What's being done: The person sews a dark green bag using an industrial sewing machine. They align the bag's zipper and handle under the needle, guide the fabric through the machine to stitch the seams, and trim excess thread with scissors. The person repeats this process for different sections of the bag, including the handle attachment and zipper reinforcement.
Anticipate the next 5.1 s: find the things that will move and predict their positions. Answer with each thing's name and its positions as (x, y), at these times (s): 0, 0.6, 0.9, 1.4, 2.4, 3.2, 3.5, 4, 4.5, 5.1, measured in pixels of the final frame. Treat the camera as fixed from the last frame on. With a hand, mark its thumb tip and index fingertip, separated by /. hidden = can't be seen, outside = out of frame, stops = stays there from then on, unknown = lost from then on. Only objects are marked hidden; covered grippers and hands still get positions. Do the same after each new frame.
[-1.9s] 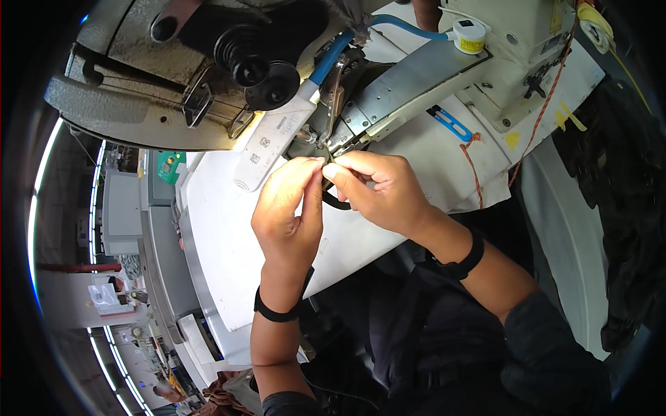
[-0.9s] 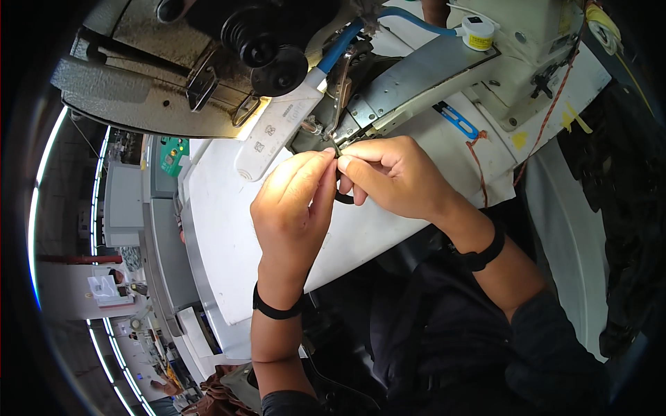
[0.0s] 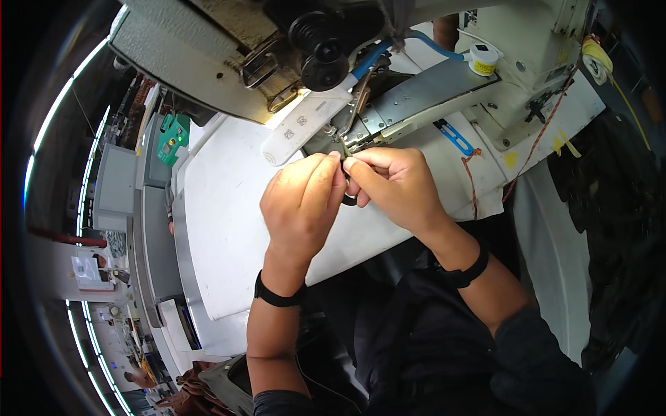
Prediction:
dark green zippered bag with handles: (326, 146) (325, 148) (325, 152) (325, 150) (333, 146) (340, 168) (340, 161) (331, 151) (324, 142) (321, 141)
left hand: (336, 168)/(334, 156) (333, 173)/(334, 158) (335, 176)/(336, 163) (330, 175)/(332, 163) (334, 176)/(333, 159) (326, 188)/(332, 175) (335, 186)/(339, 170) (340, 176)/(343, 163) (336, 169)/(336, 157) (330, 162)/(328, 151)
right hand: (349, 164)/(342, 177) (348, 170)/(350, 189) (348, 169)/(355, 192) (347, 168)/(349, 193) (349, 153)/(352, 177) (348, 183)/(346, 176) (350, 180)/(343, 177) (359, 168)/(349, 175) (350, 169)/(351, 178) (344, 162)/(352, 182)

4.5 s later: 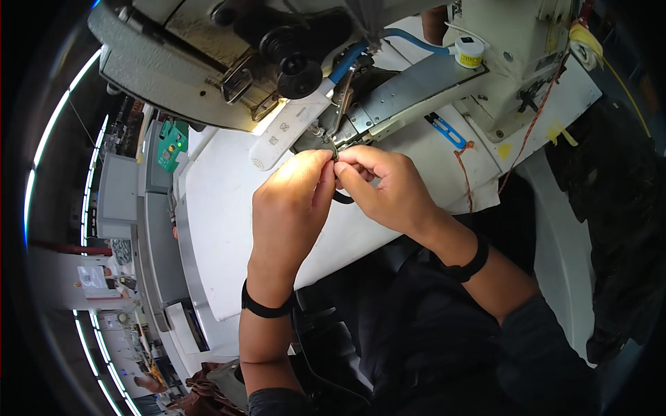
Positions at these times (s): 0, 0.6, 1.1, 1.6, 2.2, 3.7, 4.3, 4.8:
dark green zippered bag with handles: (314, 142) (312, 141) (312, 145) (314, 148) (318, 150) (328, 146) (330, 158) (329, 159)
left hand: (328, 167)/(327, 156) (322, 161)/(319, 150) (321, 168)/(324, 157) (323, 170)/(325, 157) (327, 182)/(331, 157) (322, 161)/(323, 150) (325, 157)/(323, 149) (321, 156)/(321, 144)
right hand: (342, 167)/(343, 175) (335, 160)/(345, 180) (335, 162)/(339, 186) (336, 169)/(330, 183) (345, 168)/(348, 192) (346, 160)/(327, 166) (340, 122)/(336, 129) (338, 118)/(346, 134)

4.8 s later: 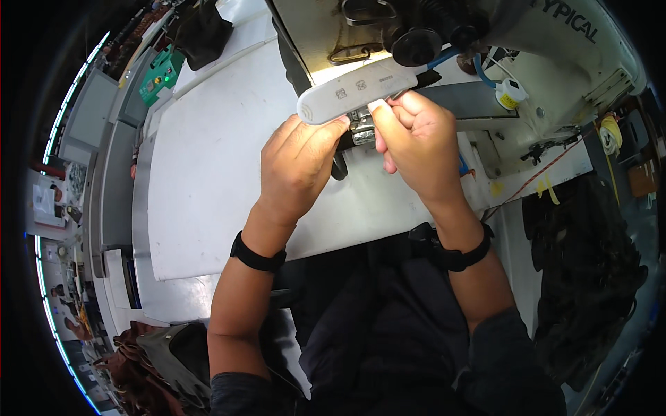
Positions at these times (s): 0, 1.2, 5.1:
right hand: (373, 102)/(373, 121) (364, 102)/(358, 113) unknown

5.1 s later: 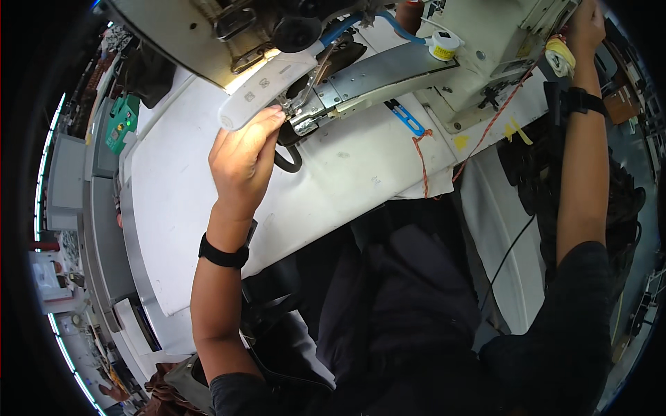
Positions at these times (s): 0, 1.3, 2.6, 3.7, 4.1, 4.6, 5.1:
dark green zippered bag with handles: (285, 133) (209, 140) (300, 226) (281, 213) (281, 208) (284, 208) (276, 208)
left hand: (276, 125)/(278, 118) (223, 201)/(208, 156) (279, 127)/(290, 129) (262, 118)/(268, 114) (263, 125)/(263, 111) (274, 102)/(275, 96) (268, 121)/(271, 104)

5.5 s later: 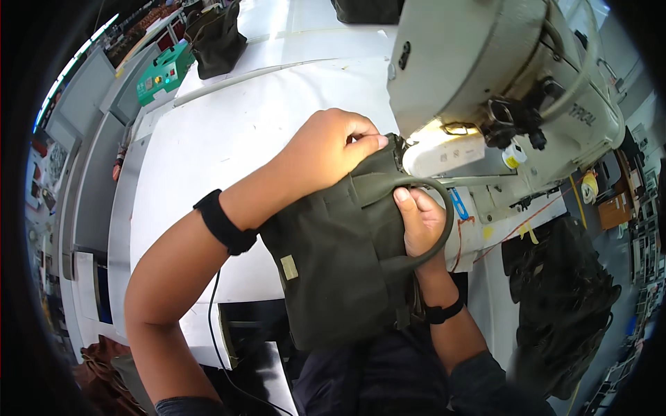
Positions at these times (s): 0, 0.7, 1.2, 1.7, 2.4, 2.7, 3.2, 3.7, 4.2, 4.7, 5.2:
dark green zippered bag with handles: (341, 244) (329, 245) (361, 266) (361, 256) (375, 256) (385, 304) (367, 266) (373, 224) (362, 218) (358, 202) (343, 188)
left hand: (376, 147)/(369, 148) (342, 130)/(330, 127) (375, 315)/(398, 298) (368, 302)/(387, 293) (385, 304)/(398, 303) (423, 251)/(444, 239) (294, 266)/(273, 274) (420, 318)/(388, 246) (420, 322)/(382, 243) (418, 302)/(381, 222) (414, 278)/(387, 204)
right hand: (398, 193)/(388, 200) (397, 256)/(388, 260) (406, 280)/(394, 292) (403, 282)/(395, 290) (396, 291)/(391, 304) (400, 280)/(398, 299) (392, 287)/(395, 303) (405, 292)/(402, 318) (396, 300)/(403, 322) (402, 272)/(407, 301) (403, 245)/(402, 277)

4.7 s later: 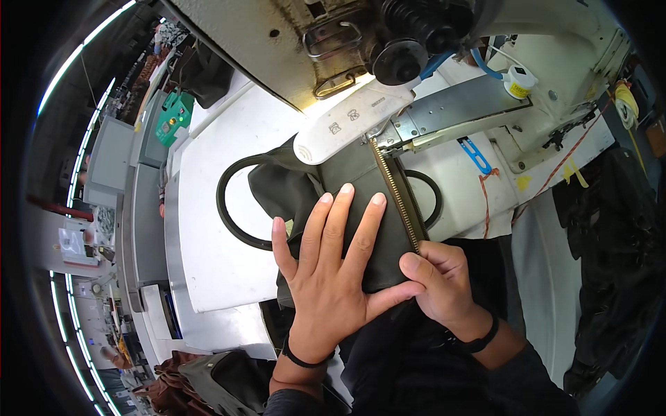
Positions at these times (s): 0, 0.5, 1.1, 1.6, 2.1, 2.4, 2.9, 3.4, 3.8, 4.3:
dark green zippered bag with handles: (338, 187) (317, 178) (296, 178) (287, 153) (292, 158) (294, 155) (289, 160) (281, 154) (279, 154) (285, 155)
left hand: (426, 287)/(369, 202) (418, 260)/(371, 181) (401, 227)/(366, 163) (390, 204)/(368, 161) (379, 180)/(371, 161) (375, 180)/(374, 157) (361, 178)/(364, 166) (354, 159)/(356, 147) (353, 153)/(353, 142) (360, 159)/(357, 147)
right hand: (404, 255)/(418, 285) (397, 225)/(406, 259) (387, 197)/(397, 231) (377, 172)/(382, 203) (389, 157)/(379, 165) (393, 161)/(385, 163) (380, 163)/(373, 170) (378, 151)/(368, 164) (380, 154)/(374, 163) (405, 155)/(404, 155)

